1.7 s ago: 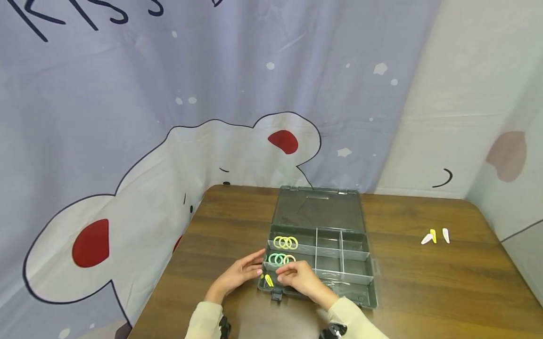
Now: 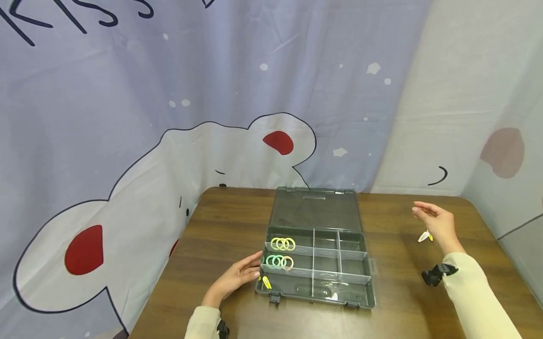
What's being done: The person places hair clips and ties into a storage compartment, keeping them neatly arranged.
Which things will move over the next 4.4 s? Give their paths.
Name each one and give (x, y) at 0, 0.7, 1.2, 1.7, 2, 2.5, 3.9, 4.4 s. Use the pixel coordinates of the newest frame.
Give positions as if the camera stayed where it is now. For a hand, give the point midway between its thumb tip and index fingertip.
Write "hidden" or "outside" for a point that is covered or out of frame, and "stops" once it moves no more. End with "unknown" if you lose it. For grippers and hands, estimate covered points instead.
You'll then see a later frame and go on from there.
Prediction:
yellow hair clip: (430, 236) (430, 236) (431, 231) (432, 231) (437, 233) (437, 230) (347, 226) (310, 243)
right hand: (406, 205) (429, 229) (427, 230) (426, 231) (433, 232) (436, 228) (343, 223) (307, 240)

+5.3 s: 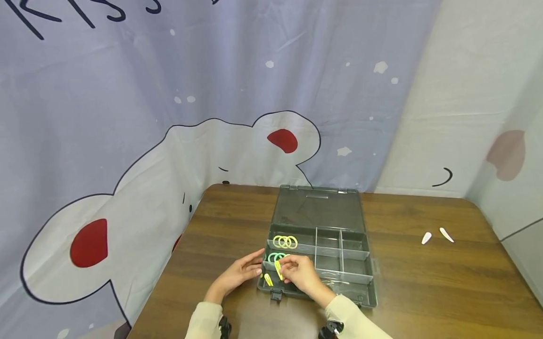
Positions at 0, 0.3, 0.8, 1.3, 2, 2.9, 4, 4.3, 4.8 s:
right hand: (278, 265) (273, 270) (276, 276) (276, 278) (278, 276) (336, 225) (426, 226) (423, 234) (424, 234)

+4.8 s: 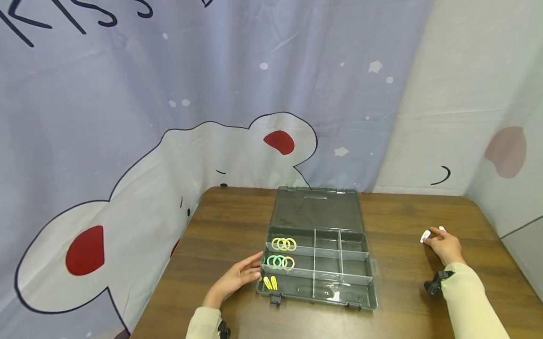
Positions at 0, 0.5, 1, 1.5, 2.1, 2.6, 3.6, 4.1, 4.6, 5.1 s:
white hair clip: (425, 235) (426, 236) (429, 235) (418, 233) (391, 226) (356, 227) (287, 271) (284, 280) stops
right hand: (423, 233) (423, 234) (426, 232) (415, 231) (387, 222) (351, 223) (284, 264) (281, 272) (279, 277) (283, 278)

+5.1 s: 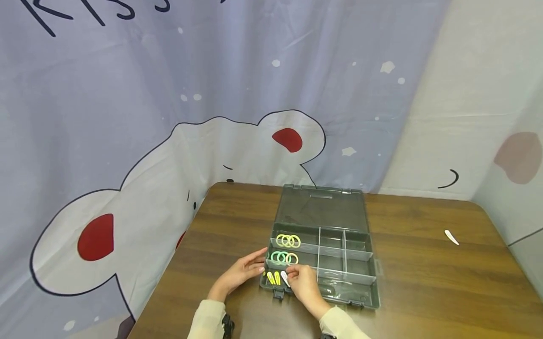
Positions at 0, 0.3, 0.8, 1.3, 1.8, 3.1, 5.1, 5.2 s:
right hand: (286, 273) (287, 274) (286, 274) (300, 255) (355, 220) (448, 227) (443, 239) (443, 237)

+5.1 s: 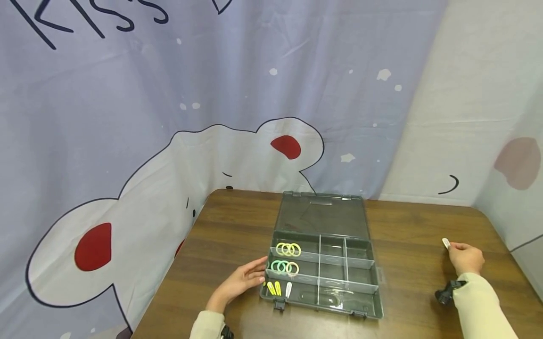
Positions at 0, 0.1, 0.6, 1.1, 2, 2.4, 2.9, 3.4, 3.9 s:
white hair clip: (446, 243) (447, 243) (436, 239) (408, 237) (340, 251) (315, 262) (297, 272) (289, 280) (287, 284)
right hand: (445, 245) (445, 243) (428, 238) (403, 230) (337, 245) (311, 257) (296, 269) (288, 277) (286, 282)

